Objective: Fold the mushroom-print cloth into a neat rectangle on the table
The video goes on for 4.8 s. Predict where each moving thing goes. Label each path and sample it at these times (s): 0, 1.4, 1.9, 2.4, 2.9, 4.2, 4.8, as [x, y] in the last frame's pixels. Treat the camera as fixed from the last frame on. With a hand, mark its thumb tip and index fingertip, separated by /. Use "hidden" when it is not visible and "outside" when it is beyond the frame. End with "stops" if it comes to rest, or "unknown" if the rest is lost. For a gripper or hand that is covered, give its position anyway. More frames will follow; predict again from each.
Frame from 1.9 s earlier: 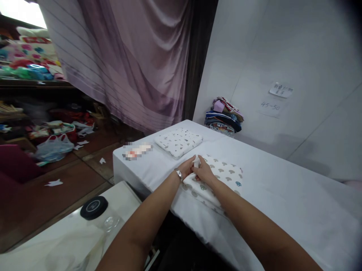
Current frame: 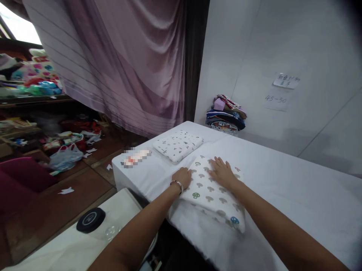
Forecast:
white mushroom-print cloth: [212, 188] [217, 186] [214, 186] [215, 188] [222, 190] [275, 208] [274, 207]
left hand: [190, 170]/[189, 174] [196, 205]/[199, 183] [180, 191]/[194, 185] [188, 193]/[193, 183] [199, 192]/[198, 180] [234, 181]/[232, 181] [231, 175]/[231, 178]
right hand: [209, 171]/[210, 161] [231, 220]/[228, 201] [239, 224]/[226, 205] [242, 220]/[245, 199] [248, 201]/[253, 183] [270, 239]/[259, 228] [265, 241]/[260, 228]

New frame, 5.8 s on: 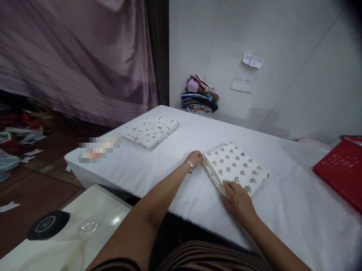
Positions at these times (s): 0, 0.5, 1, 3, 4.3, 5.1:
white mushroom-print cloth: [235, 170] [234, 170] [234, 170] [228, 168] [223, 174] [227, 171]
left hand: [202, 158]/[203, 160] [201, 153]/[201, 157] [202, 160]/[201, 159] [208, 162]/[202, 157] [225, 152]/[221, 146] [220, 158]/[217, 150]

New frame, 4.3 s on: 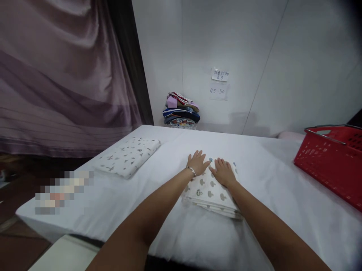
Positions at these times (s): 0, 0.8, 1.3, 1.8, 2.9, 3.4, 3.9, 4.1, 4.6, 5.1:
left hand: [208, 165]/[204, 159] [205, 172]/[201, 164] [205, 200]/[206, 198] [206, 202]/[208, 198] [207, 200]/[208, 198] [206, 203]/[209, 203] [209, 203]/[209, 204] [208, 205]/[208, 206] [209, 210]/[212, 204] [205, 203]/[209, 202]
right hand: [212, 169]/[215, 161] [223, 175]/[220, 169] [226, 206]/[220, 201] [226, 206]/[219, 201] [228, 206]/[220, 199] [229, 208]/[221, 205] [227, 208]/[222, 205] [229, 209]/[222, 206] [228, 214]/[220, 206] [230, 212]/[221, 205]

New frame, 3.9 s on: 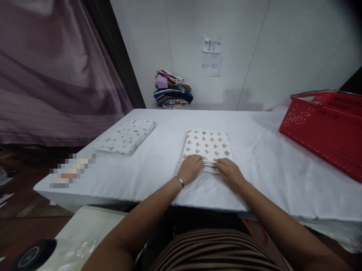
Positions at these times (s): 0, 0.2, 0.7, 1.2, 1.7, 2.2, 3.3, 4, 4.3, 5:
white mushroom-print cloth: [207, 149] [207, 149] [207, 149] [207, 149] [206, 150] [207, 151] [217, 154] [222, 155] [221, 155] [218, 159]
left hand: [202, 165]/[202, 166] [202, 166]/[202, 168] [202, 170]/[204, 166] [199, 165]/[202, 165] [192, 166]/[199, 165] [189, 166]/[194, 164] [199, 163]/[194, 159] [191, 148]/[190, 145] [192, 145]/[191, 144] [194, 142]/[192, 144]
right hand: [217, 167]/[213, 165] [218, 167]/[213, 166] [217, 171]/[211, 165] [219, 169]/[212, 165] [223, 174]/[215, 167] [227, 174]/[221, 167] unknown

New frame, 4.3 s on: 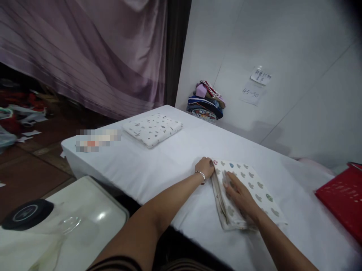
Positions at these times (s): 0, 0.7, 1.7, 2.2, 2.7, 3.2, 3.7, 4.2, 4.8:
white mushroom-print cloth: [247, 193] [238, 195] [238, 195] [236, 194] [239, 191] [238, 191] [239, 192] [241, 194] [242, 194]
left hand: [214, 165]/[213, 163] [217, 163]/[213, 163] [212, 161]/[211, 163] [210, 162]/[210, 162] [209, 161]/[209, 162] [210, 162]/[210, 162] [209, 165]/[207, 163] [215, 187]/[214, 190] [219, 186]/[215, 191]
right hand: [225, 184]/[225, 172] [224, 161]/[222, 158] [236, 162]/[236, 160] [237, 162]/[236, 160] [225, 185]/[222, 173] [225, 180]/[223, 173] [228, 179]/[224, 175] stops

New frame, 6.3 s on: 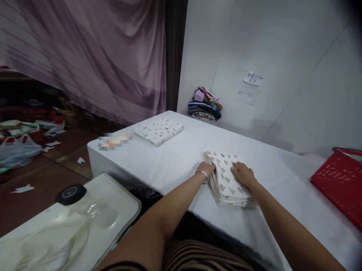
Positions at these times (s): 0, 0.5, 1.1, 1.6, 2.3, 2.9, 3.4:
left hand: [215, 167]/[209, 167] [212, 159]/[208, 161] [206, 153]/[205, 155] [206, 156]/[205, 151] [204, 154]/[204, 152] [205, 154]/[205, 158] [206, 163]/[206, 166]
right hand: [233, 167]/[233, 163] [231, 165]/[232, 160] [231, 165]/[232, 160] [231, 165]/[232, 160] [232, 164]/[233, 160] [209, 169]/[208, 160] [211, 174]/[210, 163]

